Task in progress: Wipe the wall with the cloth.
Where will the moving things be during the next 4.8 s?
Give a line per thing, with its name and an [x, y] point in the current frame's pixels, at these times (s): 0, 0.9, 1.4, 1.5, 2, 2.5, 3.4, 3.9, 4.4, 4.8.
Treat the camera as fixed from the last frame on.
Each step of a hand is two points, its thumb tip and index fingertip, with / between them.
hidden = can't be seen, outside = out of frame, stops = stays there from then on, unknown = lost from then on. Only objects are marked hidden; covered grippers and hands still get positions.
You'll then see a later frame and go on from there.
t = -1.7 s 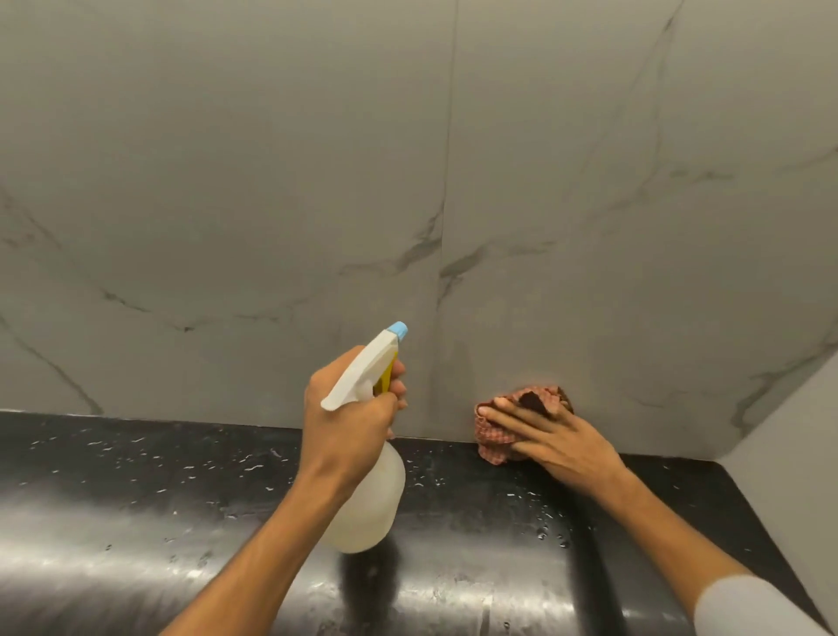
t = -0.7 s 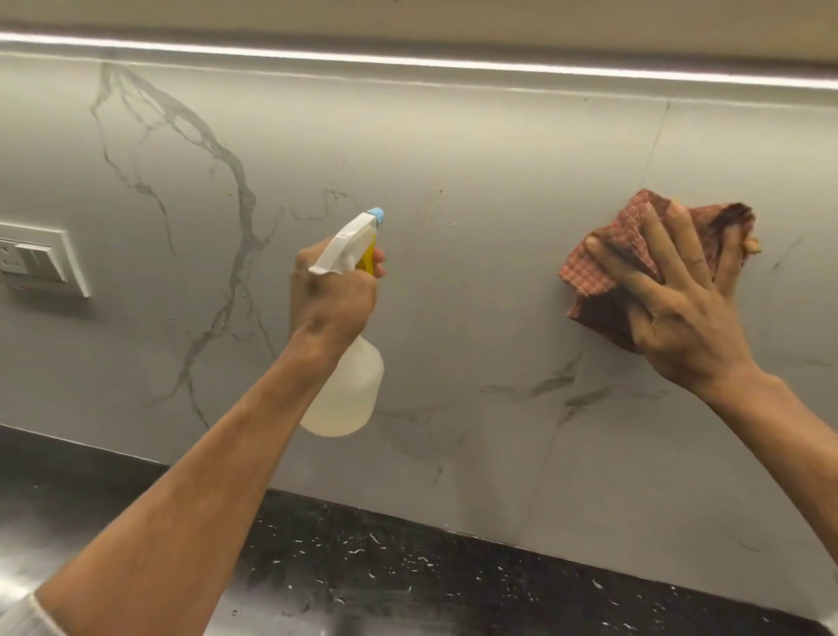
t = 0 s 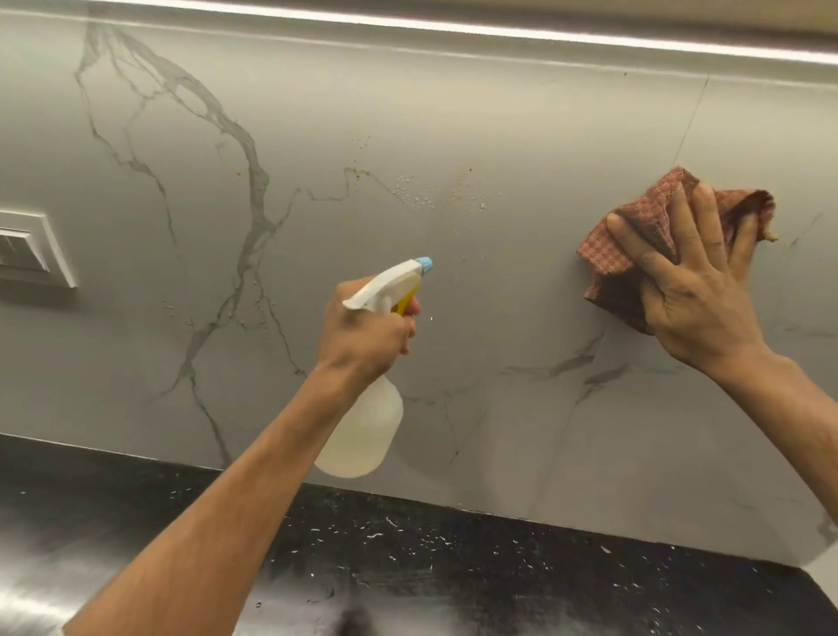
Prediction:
translucent spray bottle with blue nozzle: [371, 371] [373, 477] [355, 484] [337, 492] [318, 394] [300, 422] [363, 446] [402, 457] [382, 389] [369, 348]
red checked cloth: [669, 248] [647, 254] [614, 242] [589, 215] [502, 151] [467, 414] [567, 277] [523, 476] [519, 294] [556, 238]
left hand: [393, 330]/[415, 318] [394, 432]/[412, 425] [383, 449]/[399, 442] [363, 452]/[379, 443] [336, 367]/[355, 341] [315, 399]/[332, 371] [377, 425]/[392, 402] [413, 434]/[429, 412] [392, 363]/[405, 335] [377, 318]/[392, 289]
right hand: [648, 271]/[622, 216] [619, 269]/[603, 216] [583, 250]/[575, 202] [550, 221]/[546, 174] [461, 151]/[469, 98] [468, 433]/[447, 404] [530, 282]/[550, 242] [534, 482]/[501, 465] [476, 297]/[498, 248] [514, 240]/[548, 193]

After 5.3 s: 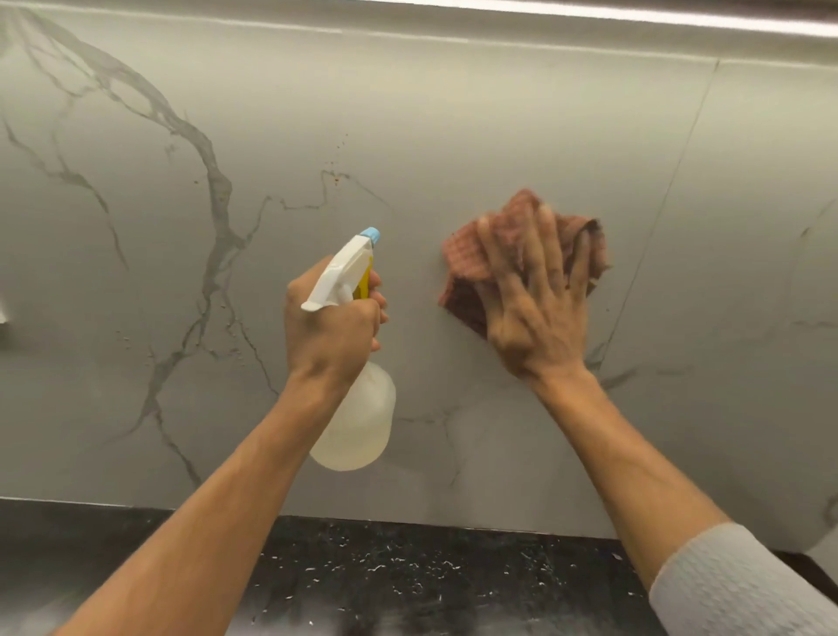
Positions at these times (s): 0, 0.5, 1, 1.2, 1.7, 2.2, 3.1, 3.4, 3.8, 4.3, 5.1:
translucent spray bottle with blue nozzle: [352, 355] [244, 352] [186, 373] [153, 393] [144, 396] [122, 366] [100, 407] [81, 448] [81, 474] [41, 521] [43, 450]
red checked cloth: [521, 262] [432, 270] [367, 383] [436, 264] [331, 342] [213, 211] [278, 426] [202, 245] [298, 454] [146, 357] [324, 251]
left hand: [362, 316]/[381, 288] [262, 309]/[277, 282] [204, 334]/[217, 299] [172, 358]/[191, 319] [163, 362]/[178, 326] [138, 334]/[146, 301] [117, 373]/[127, 340] [105, 412]/[112, 378] [103, 439]/[112, 407] [63, 488]/[73, 451] [64, 406]/[78, 378]
right hand: [480, 269]/[493, 219] [404, 281]/[392, 235] [364, 399]/[332, 362] [401, 272]/[397, 227] [326, 351]/[294, 320] [187, 232]/[169, 181] [301, 430]/[241, 408] [169, 257]/[174, 220] [325, 468]/[274, 444] [147, 377]/[118, 350] [307, 262]/[298, 213]

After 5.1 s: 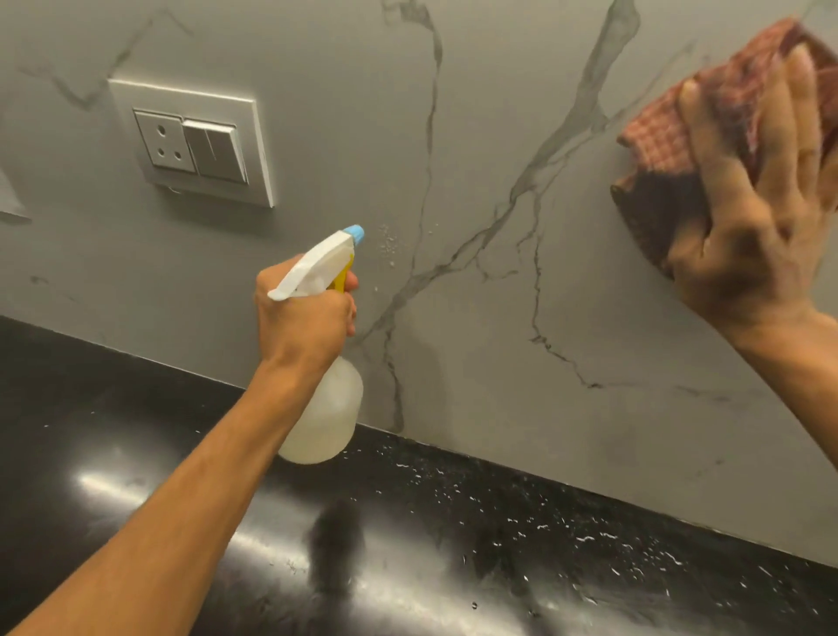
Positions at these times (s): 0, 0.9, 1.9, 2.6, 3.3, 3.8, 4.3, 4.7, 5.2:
translucent spray bottle with blue nozzle: [323, 351] [315, 240] [326, 372] [345, 313] [339, 292] [302, 287] [293, 296] [312, 318] [317, 345]
red checked cloth: [727, 147] [730, 190] [438, 357] [493, 304] [486, 322] [399, 175] outside [409, 363] [391, 342]
left hand: [339, 308]/[357, 279] [335, 185]/[357, 158] [332, 339]/[344, 306] [358, 266]/[369, 240] [357, 246]/[375, 219] [316, 241]/[326, 215] [309, 252]/[316, 221] [330, 283]/[339, 255] [339, 313]/[354, 290]
right hand: [673, 165]/[712, 83] [651, 220]/[686, 136] [458, 367]/[413, 347] [477, 322]/[469, 273] [453, 339]/[460, 291] [365, 194]/[358, 149] outside [421, 374]/[378, 346] [383, 351]/[358, 320]

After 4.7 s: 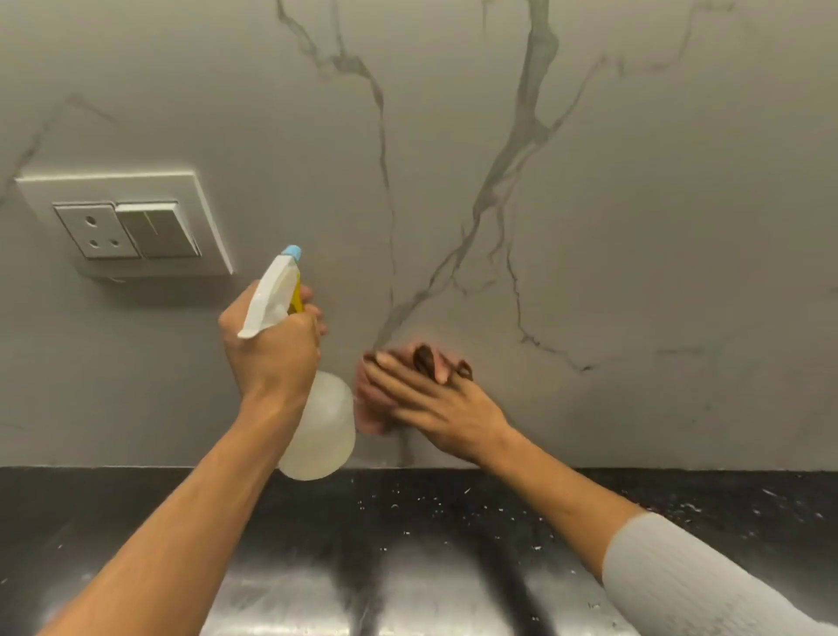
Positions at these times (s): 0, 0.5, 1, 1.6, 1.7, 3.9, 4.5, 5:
translucent spray bottle with blue nozzle: [302, 368] [312, 395] [282, 411] [275, 446] [284, 445] [317, 416] [341, 428] [291, 482]
red checked cloth: [406, 386] [382, 370] [399, 263] [452, 438] [520, 416] [355, 245] [675, 9] [430, 410]
left hand: [311, 327]/[315, 296] [326, 355]/[337, 328] [294, 370]/[301, 339] [283, 404]/[291, 375] [299, 395]/[307, 363] [315, 387]/[320, 338] [345, 396]/[358, 346] [294, 443]/[310, 390]
right hand: [419, 393]/[371, 377] [375, 381]/[345, 357] [389, 278]/[366, 250] [474, 450]/[423, 434] [544, 419]/[495, 404] [355, 261]/[319, 222] [594, 29]/outside [442, 421]/[396, 402]

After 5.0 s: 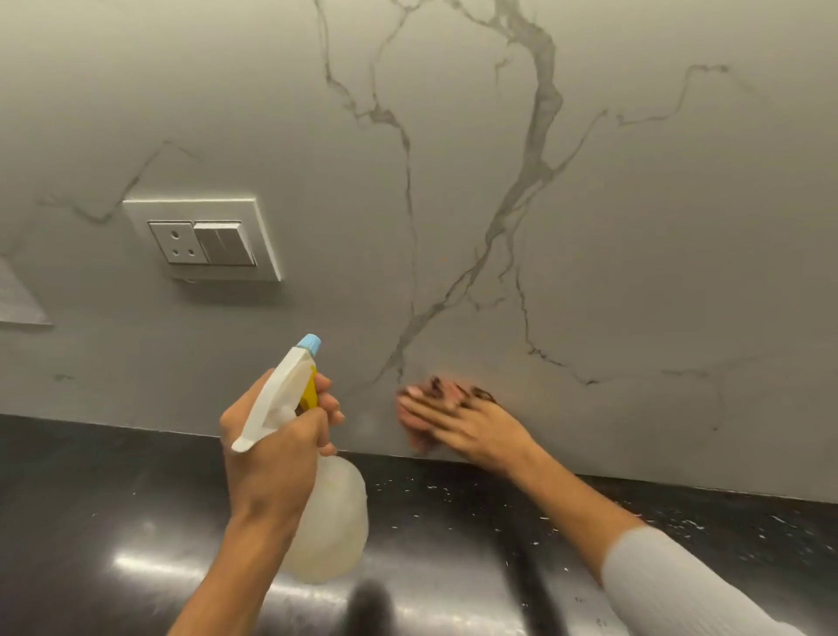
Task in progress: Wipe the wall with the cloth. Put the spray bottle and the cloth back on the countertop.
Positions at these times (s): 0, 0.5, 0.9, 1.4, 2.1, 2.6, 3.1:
translucent spray bottle with blue nozzle: [313, 460] [415, 478] [622, 513] outside outside outside outside
red checked cloth: [440, 412] [644, 504] outside outside outside outside outside
left hand: [317, 429]/[333, 388] [421, 439]/[443, 404] [627, 458]/[656, 444] outside outside outside outside
right hand: [450, 423]/[410, 401] [620, 491]/[591, 462] outside outside outside outside outside

